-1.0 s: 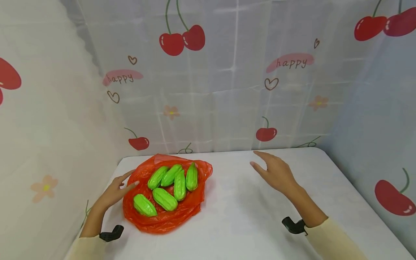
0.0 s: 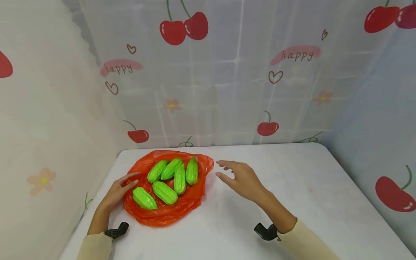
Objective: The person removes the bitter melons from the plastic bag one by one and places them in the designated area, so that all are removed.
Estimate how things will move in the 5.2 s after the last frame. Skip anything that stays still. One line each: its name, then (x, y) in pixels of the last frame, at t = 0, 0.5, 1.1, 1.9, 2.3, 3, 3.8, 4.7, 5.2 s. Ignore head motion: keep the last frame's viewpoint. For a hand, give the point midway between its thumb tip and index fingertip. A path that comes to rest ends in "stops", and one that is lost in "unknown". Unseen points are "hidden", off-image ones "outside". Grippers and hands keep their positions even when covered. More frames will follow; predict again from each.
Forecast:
green bitter melon: (165, 193) (165, 193) (165, 193) (165, 193) (165, 193) (165, 193) (164, 195) (167, 192) (173, 186)
right hand: (219, 170) (196, 178) (179, 189) (170, 194) (169, 196) (169, 196) (167, 196) (174, 194) (180, 190)

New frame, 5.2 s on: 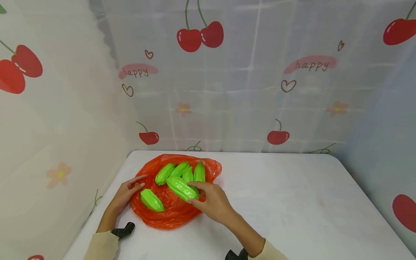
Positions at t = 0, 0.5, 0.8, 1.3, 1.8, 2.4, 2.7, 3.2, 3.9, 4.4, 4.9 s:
green bitter melon: (183, 189) (186, 185) (188, 183) (193, 176) (201, 170) (211, 164) (216, 161) (223, 158) (230, 157) (234, 158) (238, 158)
right hand: (190, 193) (194, 189) (195, 186) (201, 180) (209, 174) (220, 166) (225, 163) (232, 161) (239, 159) (243, 159) (247, 160)

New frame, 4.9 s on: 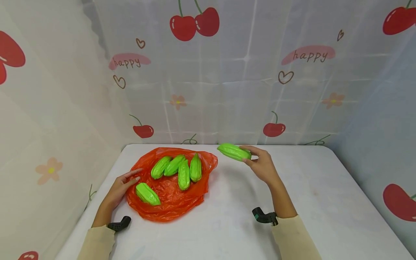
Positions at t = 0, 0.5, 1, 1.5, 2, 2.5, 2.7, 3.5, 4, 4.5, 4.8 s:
green bitter melon: (235, 152) (240, 155) (243, 157) (245, 159) (246, 161) (246, 164) stops
right hand: (243, 154) (249, 155) (252, 157) (254, 160) (255, 161) stops

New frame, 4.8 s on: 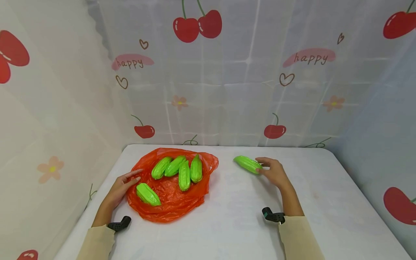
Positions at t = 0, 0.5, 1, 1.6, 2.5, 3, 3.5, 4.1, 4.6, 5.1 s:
right hand: (258, 164) (258, 160) (255, 157) (248, 155) (231, 160) (217, 167) (204, 176) (192, 183) (180, 191) (167, 196)

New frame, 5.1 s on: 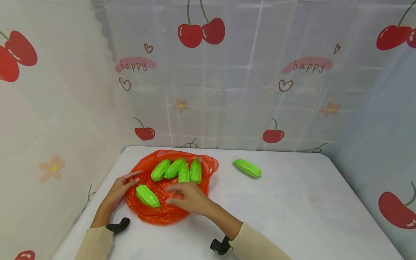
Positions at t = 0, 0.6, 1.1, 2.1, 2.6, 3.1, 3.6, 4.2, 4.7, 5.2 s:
green bitter melon: (148, 196) (148, 196) (147, 197) (147, 197) (147, 197) (148, 196) (148, 196) (151, 195) (158, 195) (163, 195)
right hand: (167, 197) (159, 196) (155, 197) (151, 200) (152, 200) (153, 201) (152, 201) (157, 197) (164, 195) (169, 196)

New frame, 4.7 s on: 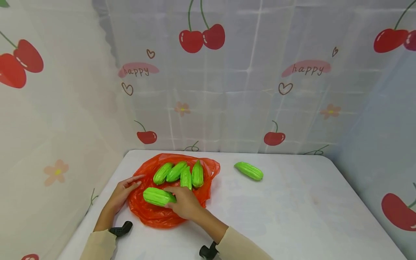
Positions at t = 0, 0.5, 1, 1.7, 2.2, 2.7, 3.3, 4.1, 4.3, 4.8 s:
green bitter melon: (160, 198) (165, 198) (173, 198) (185, 195) (192, 195) (203, 192) (218, 187) (229, 181) (231, 180) (236, 179)
right hand: (166, 198) (171, 198) (179, 198) (192, 196) (200, 196) (211, 195) (225, 191) (236, 184) (239, 183) (243, 181)

